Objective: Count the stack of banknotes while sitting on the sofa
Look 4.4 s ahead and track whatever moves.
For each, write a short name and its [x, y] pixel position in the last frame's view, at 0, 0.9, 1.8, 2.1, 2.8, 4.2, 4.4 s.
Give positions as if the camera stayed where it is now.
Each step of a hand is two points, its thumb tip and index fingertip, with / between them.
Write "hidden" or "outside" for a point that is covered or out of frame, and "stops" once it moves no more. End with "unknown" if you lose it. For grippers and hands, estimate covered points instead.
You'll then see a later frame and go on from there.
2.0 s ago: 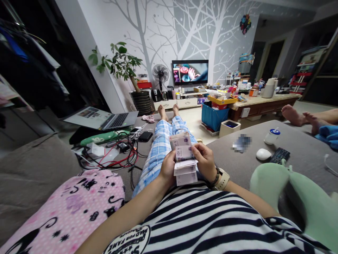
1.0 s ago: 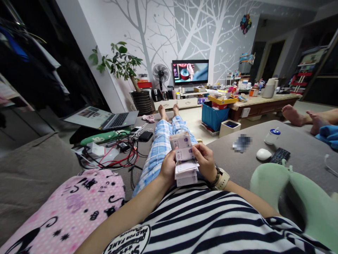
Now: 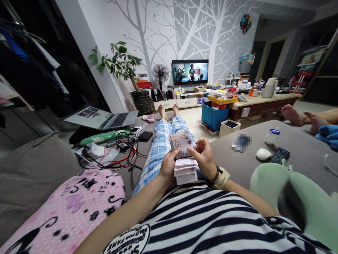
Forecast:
right hand: [188, 148]/[195, 146] [193, 145]/[194, 152] [195, 145]/[193, 154] [193, 146]/[193, 155] [193, 144]/[196, 153] [194, 146]/[194, 156] [196, 146]/[193, 157]

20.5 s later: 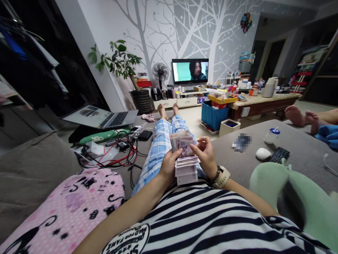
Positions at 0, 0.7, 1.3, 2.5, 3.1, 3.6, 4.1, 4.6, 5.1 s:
right hand: [191, 145]/[197, 144] [193, 143]/[197, 151] [193, 144]/[194, 150] [194, 146]/[192, 150] [193, 147]/[192, 152] [195, 147]/[191, 154] [190, 146]/[196, 148] [195, 143]/[197, 153] [193, 144]/[194, 151]

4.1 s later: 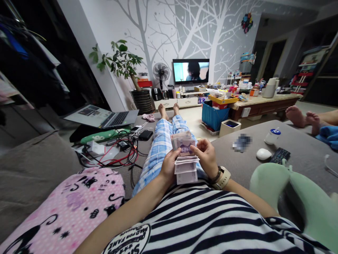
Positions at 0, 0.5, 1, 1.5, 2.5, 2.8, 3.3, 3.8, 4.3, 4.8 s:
right hand: [191, 146]/[197, 148] [195, 143]/[198, 153] [194, 144]/[194, 151] [194, 145]/[194, 151] [191, 152]/[191, 157] [190, 153]/[191, 157] [188, 155]/[189, 156] [191, 146]/[197, 152] [194, 143]/[198, 152] [196, 144]/[197, 153]

